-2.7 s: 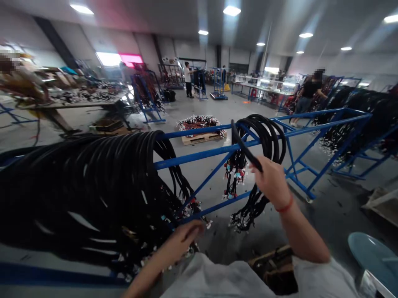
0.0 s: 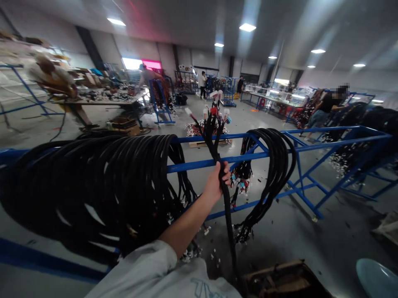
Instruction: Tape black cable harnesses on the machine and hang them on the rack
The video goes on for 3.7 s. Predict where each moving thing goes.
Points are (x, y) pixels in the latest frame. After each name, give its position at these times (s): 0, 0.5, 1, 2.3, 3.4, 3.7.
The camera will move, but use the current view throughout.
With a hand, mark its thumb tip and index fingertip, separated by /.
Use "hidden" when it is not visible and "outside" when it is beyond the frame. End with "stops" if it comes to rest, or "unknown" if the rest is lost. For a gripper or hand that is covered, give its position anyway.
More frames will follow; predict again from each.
black cable harness with connectors: (226, 195) (268, 256) outside hidden hidden hidden
left hand: (223, 160)/(227, 166) (272, 280)/(267, 275) outside outside unknown

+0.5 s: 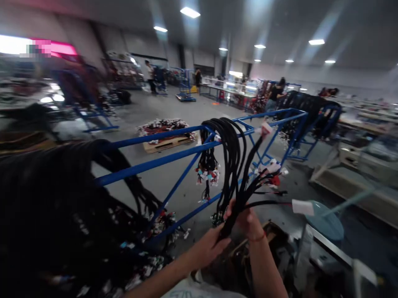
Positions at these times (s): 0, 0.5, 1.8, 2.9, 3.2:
black cable harness with connectors: (228, 228) (271, 273) hidden hidden hidden
left hand: (233, 245)/(232, 243) (269, 292)/outside outside outside outside
right hand: (249, 223)/(234, 207) (300, 257)/(299, 261) unknown

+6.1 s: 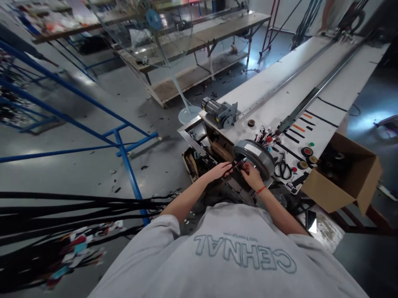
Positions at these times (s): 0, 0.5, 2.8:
black cable harness with connectors: (236, 166) (236, 174) (228, 188)
left hand: (234, 166)/(233, 170) (239, 175)/(235, 179) (226, 188)/(231, 194)
right hand: (242, 172)/(243, 170) (237, 166)/(237, 168) (277, 150)/(275, 158)

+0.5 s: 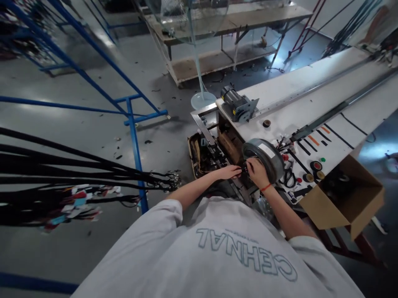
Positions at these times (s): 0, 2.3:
black cable harness with connectors: (243, 171) (231, 182)
left hand: (245, 172)/(240, 175) (230, 181)/(233, 189)
right hand: (246, 163)/(245, 165) (290, 157)/(286, 165)

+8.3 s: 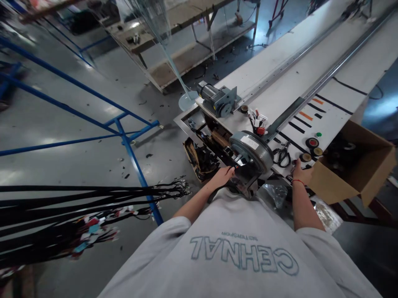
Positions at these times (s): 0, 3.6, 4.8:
black cable harness with connectors: (236, 166) (234, 163) (227, 176)
left hand: (235, 167)/(233, 176) (212, 195)/(210, 200) (223, 196)/(219, 196)

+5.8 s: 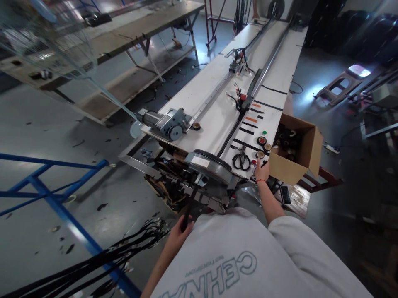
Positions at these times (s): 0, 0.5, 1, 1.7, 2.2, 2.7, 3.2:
black cable harness with connectors: (192, 201) (195, 199) (192, 197) (195, 191) (228, 143) (232, 139) (220, 142)
black-handled scissors: (241, 159) (241, 159) (241, 159) (241, 159) (241, 159) (239, 159) (204, 200)
left hand: (193, 224)/(192, 223) (184, 240)/(188, 239) (184, 235)/(188, 236) (185, 224)/(186, 226) (191, 187)/(197, 190) (208, 184)/(204, 182) (192, 173)/(189, 172)

